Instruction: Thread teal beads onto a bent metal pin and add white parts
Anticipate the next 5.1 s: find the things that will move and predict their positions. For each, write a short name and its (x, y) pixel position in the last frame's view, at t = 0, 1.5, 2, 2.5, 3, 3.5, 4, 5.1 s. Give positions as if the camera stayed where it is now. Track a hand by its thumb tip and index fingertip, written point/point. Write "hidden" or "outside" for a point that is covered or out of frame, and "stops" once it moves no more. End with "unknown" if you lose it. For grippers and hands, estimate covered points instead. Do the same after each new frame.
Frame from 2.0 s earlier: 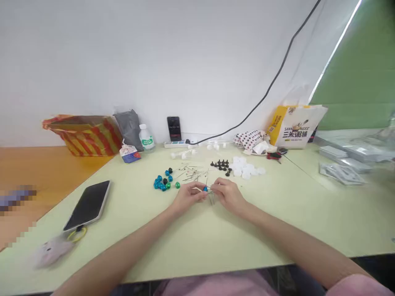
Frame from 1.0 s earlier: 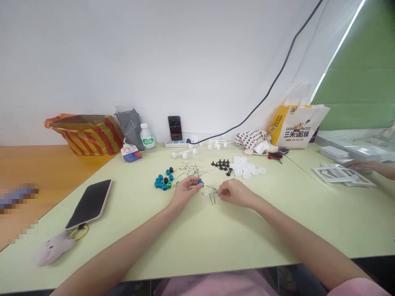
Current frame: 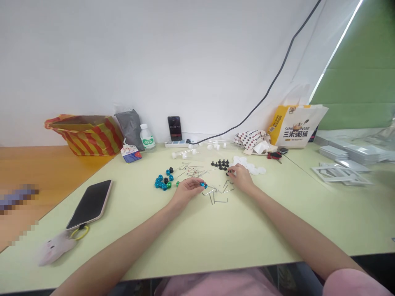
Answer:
small black plastic cap: (228, 173) (211, 185) stops
right hand: (230, 173)/(228, 172) (211, 189)/(212, 187) (212, 190)/(213, 188) (214, 190)/(212, 188) (216, 191)/(212, 191) (214, 190)/(210, 189) stops

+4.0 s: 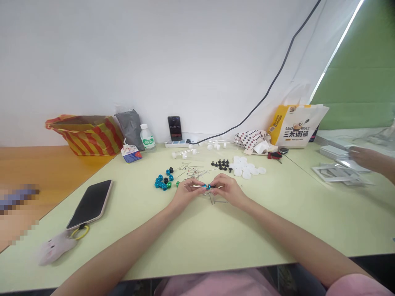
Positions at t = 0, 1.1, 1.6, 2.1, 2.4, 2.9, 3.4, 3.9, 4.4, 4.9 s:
right hand: (212, 191)/(211, 188) (211, 192)/(212, 187) (212, 189)/(211, 186) (214, 185)/(210, 187) (215, 183)/(212, 187) (214, 181)/(215, 186) (213, 186)/(213, 186) (214, 180)/(213, 192) (214, 180)/(216, 187) (213, 185)/(214, 182)

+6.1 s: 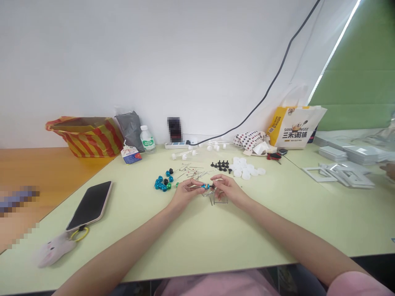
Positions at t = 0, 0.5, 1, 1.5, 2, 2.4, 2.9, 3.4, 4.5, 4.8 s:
right hand: (214, 182)/(211, 182) (212, 185)/(212, 189) (213, 182)/(212, 194) (214, 186)/(213, 179) (212, 190)/(211, 185) (212, 192)/(211, 188) (213, 187)/(211, 183) (213, 187)/(210, 183) (212, 188)/(212, 185) (213, 184)/(213, 189)

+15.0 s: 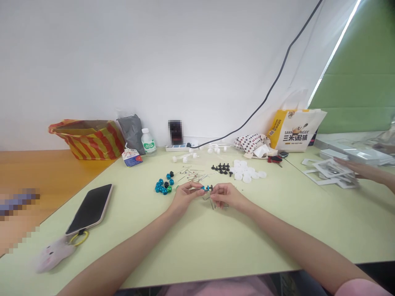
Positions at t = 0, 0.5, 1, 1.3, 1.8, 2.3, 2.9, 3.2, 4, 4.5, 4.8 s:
right hand: (212, 197)/(213, 197) (213, 194)/(213, 188) (212, 196)/(212, 191) (211, 197)/(213, 197) (212, 193)/(212, 189) (212, 195)/(213, 193) (212, 195)/(212, 187) (212, 196)/(212, 189) (212, 196)/(214, 189) (212, 197)/(212, 189) (211, 198)/(213, 194)

